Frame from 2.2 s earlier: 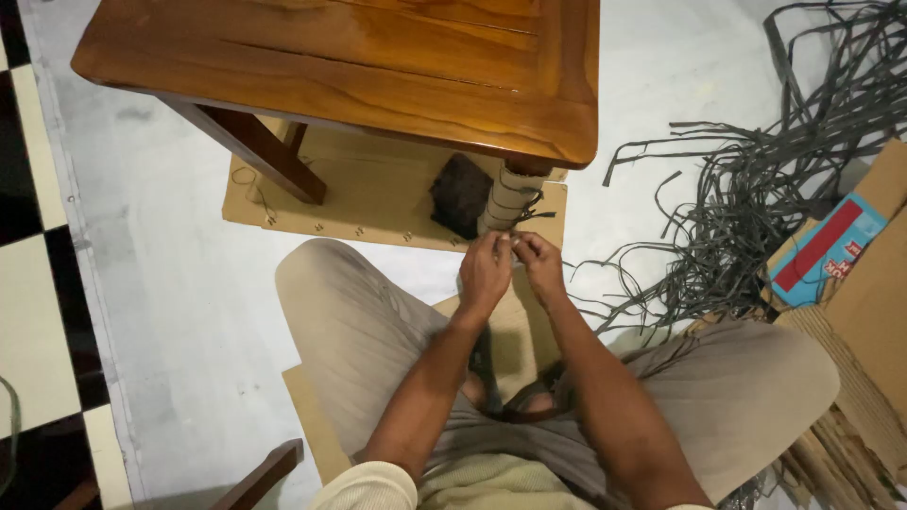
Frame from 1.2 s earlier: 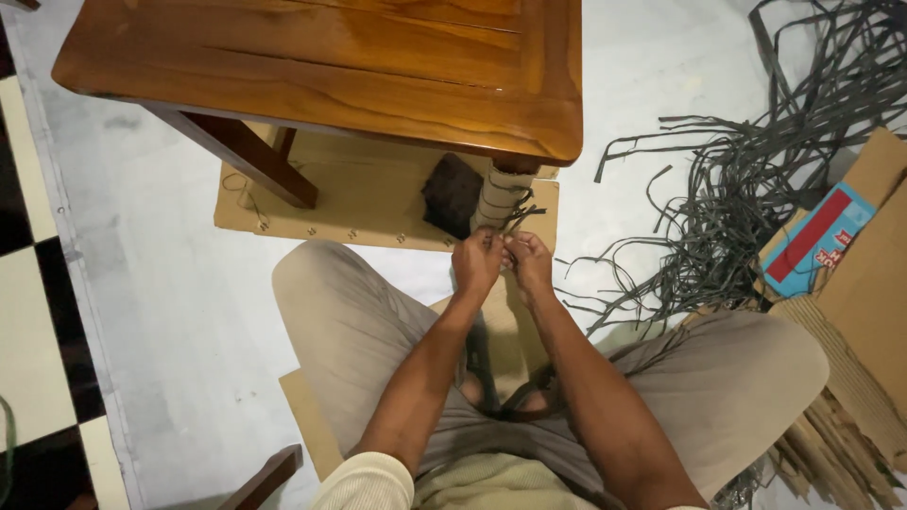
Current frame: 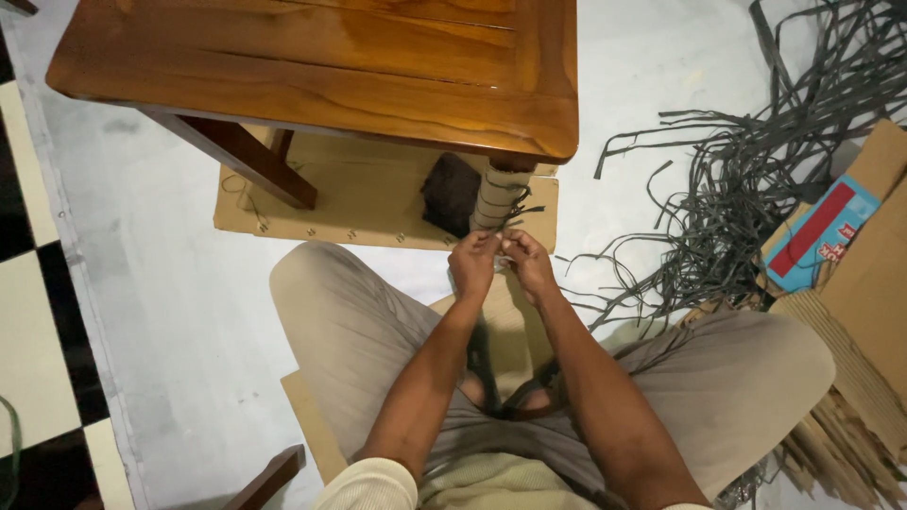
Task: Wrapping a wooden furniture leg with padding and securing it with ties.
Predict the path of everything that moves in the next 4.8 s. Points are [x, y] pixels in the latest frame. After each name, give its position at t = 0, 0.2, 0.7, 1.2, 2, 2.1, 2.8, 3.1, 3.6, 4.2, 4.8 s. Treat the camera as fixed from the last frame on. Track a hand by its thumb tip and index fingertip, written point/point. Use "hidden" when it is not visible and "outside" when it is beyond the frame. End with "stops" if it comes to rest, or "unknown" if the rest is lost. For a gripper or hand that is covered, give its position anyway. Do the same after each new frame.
thin black tie strip: [499, 235] [498, 234] [498, 236] [494, 241] [496, 244] [498, 244] [484, 225] stops
thin black tie strip: hidden hidden hidden hidden hidden hidden hidden hidden [678, 236] [680, 219] [700, 214]
left hand: [498, 235]/[492, 236] [498, 233]/[491, 234] [495, 231]/[489, 233] [492, 233]/[490, 232] [490, 241]/[486, 237] [497, 247]/[495, 242] [550, 268]/[546, 266] [553, 277]/[550, 276] [546, 300]/[542, 281] [545, 305]/[542, 286] [552, 293]/[548, 278]
right hand: [505, 242]/[501, 235] [503, 242]/[501, 237] [508, 241]/[504, 243] [505, 247]/[501, 249] [507, 265]/[502, 260] [510, 269]/[506, 265] [607, 270]/[607, 268] [655, 257]/[656, 255] [662, 237]/[673, 233] [673, 219]/[679, 213] [711, 200]/[711, 194]

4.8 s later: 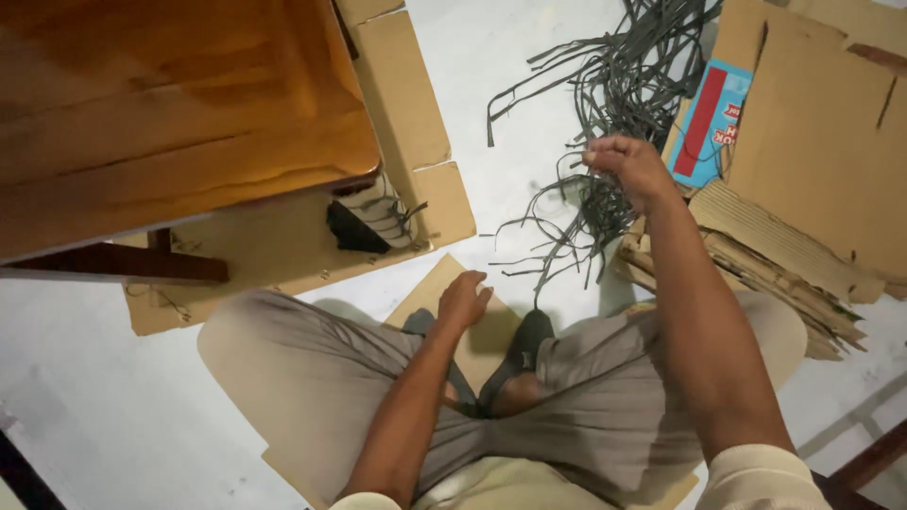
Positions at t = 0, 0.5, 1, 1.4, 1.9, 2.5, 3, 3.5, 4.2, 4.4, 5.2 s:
thin black tie strip: [585, 173] [549, 221] [481, 263] [462, 211] [417, 211] [458, 247] [417, 234] [412, 244] [413, 253] stops
left hand: [490, 290]/[483, 276] [490, 262]/[488, 252] [472, 273]/[473, 265] [437, 269]/[435, 262] [362, 235]/[372, 233] [382, 222]/[379, 217] [373, 253]/[375, 252] [398, 253]/[395, 254] [417, 256]/[416, 254] stops
right hand: [589, 157]/[588, 151] [566, 192]/[567, 194] [488, 258]/[489, 262] [498, 200]/[506, 208] [443, 201]/[438, 200] [414, 231]/[410, 210] [430, 234]/[423, 226] [431, 239]/[427, 246] [419, 266]/[417, 262] [425, 270]/[424, 270] [423, 260]/[420, 252]

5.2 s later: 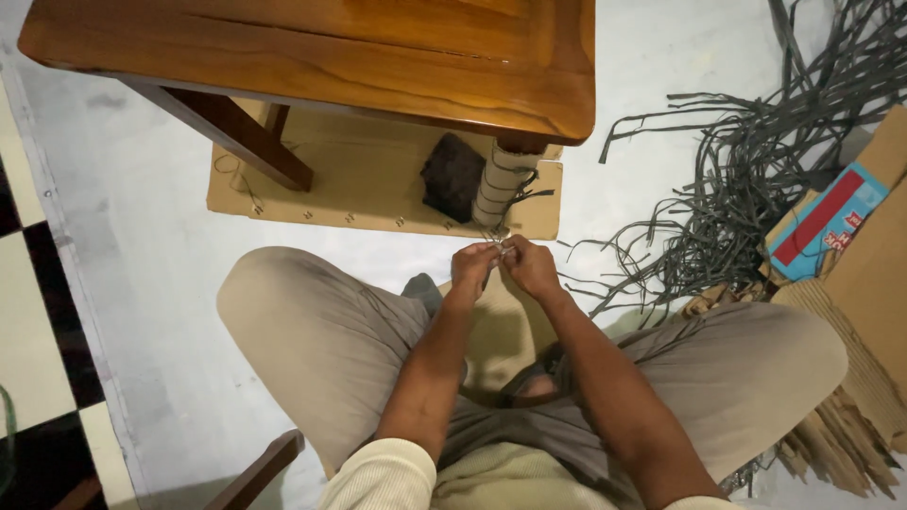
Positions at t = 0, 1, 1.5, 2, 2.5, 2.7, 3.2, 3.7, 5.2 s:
left hand: [497, 246]/[496, 246] [481, 237]/[487, 236] [488, 241]/[491, 240] [487, 240]/[490, 243] [489, 245]/[489, 241] [488, 248]/[487, 238] [489, 246]/[485, 246] [479, 242]/[473, 245] [490, 247]/[494, 244]
right hand: [508, 254]/[506, 246] [503, 245]/[504, 241] [504, 240]/[505, 235] [500, 245]/[499, 241] [505, 245]/[498, 237] [505, 248]/[497, 242] [509, 237]/[512, 235] [522, 219]/[523, 218] [502, 240]/[491, 234]

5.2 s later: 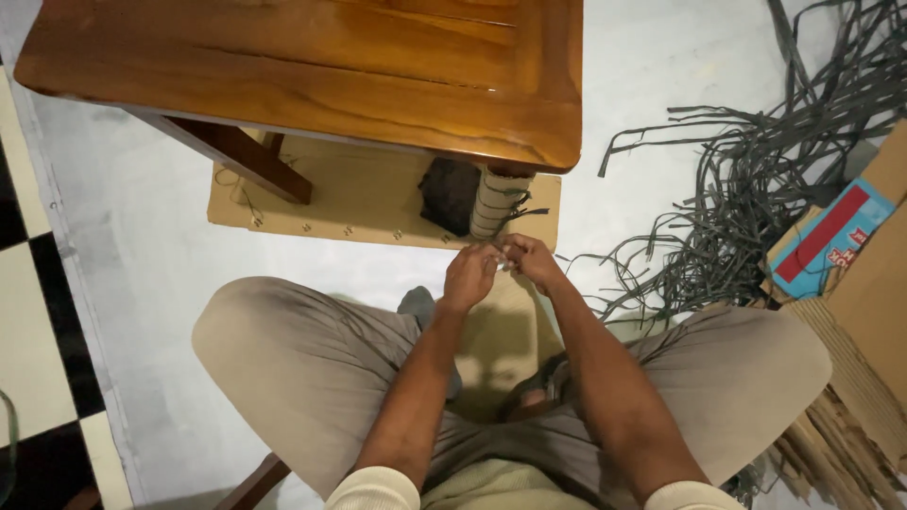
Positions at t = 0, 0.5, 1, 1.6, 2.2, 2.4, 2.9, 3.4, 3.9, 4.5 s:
left hand: [494, 257]/[498, 254] [500, 243]/[498, 241] [495, 243]/[488, 246] [490, 246]/[483, 253] [495, 243]/[494, 251] [497, 242]/[488, 248] [497, 241]/[495, 242] [491, 242]/[491, 241] [490, 239]/[490, 243] [480, 238]/[483, 241]
right hand: [507, 249]/[496, 243] [505, 248]/[504, 243] [503, 248]/[499, 247] [498, 251]/[499, 255] [507, 247]/[505, 252] [508, 246]/[507, 242] [509, 246]/[504, 242] [502, 250]/[498, 247] [509, 244]/[508, 245] [527, 230]/[526, 232]

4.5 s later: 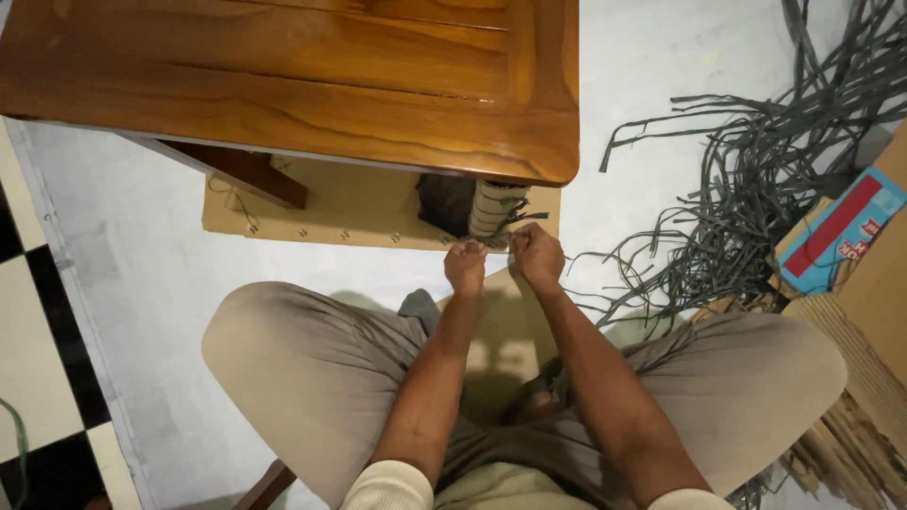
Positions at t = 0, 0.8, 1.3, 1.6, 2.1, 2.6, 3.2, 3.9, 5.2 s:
glossy wooden table: [309, 81] [309, 81] [309, 81] [309, 81] [302, 88] [316, 80] [398, 64] [535, 62] [530, 38]
left hand: [474, 240]/[477, 243] [452, 221]/[454, 221] [358, 162]/[361, 164] [259, 134]/[263, 134] [96, 103]/[104, 113] [54, 81]/[56, 61] [164, 102]/[169, 87] [406, 204]/[363, 180] [431, 190]/[434, 165]
right hand: [520, 233]/[519, 235] [551, 204]/[547, 205] [554, 195]/[548, 169] [508, 194]/[529, 163] [491, 178]/[521, 152] [493, 180]/[516, 154] [594, 117]/[606, 95] [682, 92]/[736, 58] [678, 23]/outside

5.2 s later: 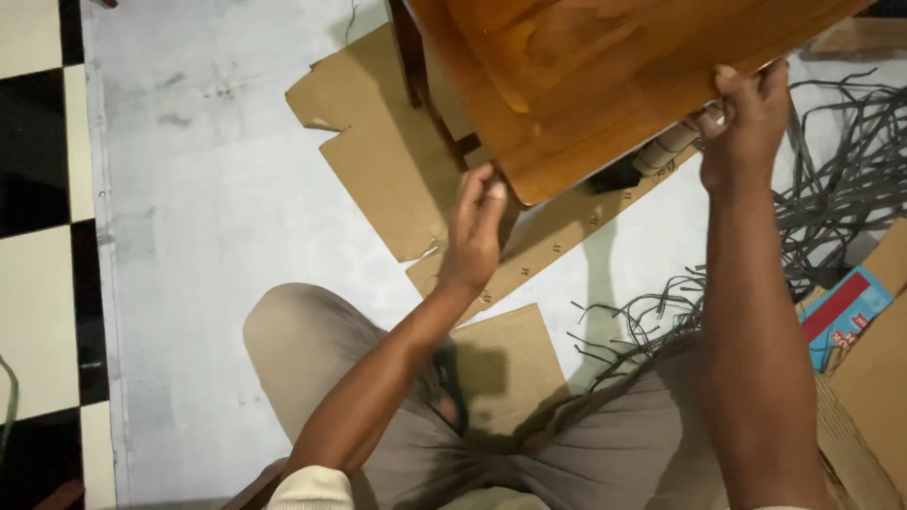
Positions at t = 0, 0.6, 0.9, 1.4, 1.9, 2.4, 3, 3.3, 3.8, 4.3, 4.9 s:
glossy wooden table: [609, 71] [601, 76] [592, 79] [558, 60] stops
corrugated cardboard padding strip: [862, 436] [862, 436] [862, 436] [862, 436] [862, 436] [862, 436] [857, 387] [842, 338] [648, 263] [550, 238] [531, 221]
left hand: [497, 188]/[499, 170] [522, 218]/[521, 189] [522, 209]/[519, 184] [527, 254]/[512, 244] [593, 324]/[591, 316] [598, 352]/[599, 347] [603, 337]/[604, 332] [621, 286]/[623, 266] [619, 251]/[634, 197] [522, 239]/[524, 219] [525, 223]/[500, 172]
right hand: [727, 81]/[754, 43] [748, 85]/[778, 30] [746, 74]/[746, 52] [607, 239]/[598, 236] [655, 311]/[653, 307] [750, 371]/[766, 371] [759, 341]/[776, 335] [781, 292]/[784, 287] [717, 236]/[730, 216] [579, 244]/[579, 224] [549, 208]/[554, 195]

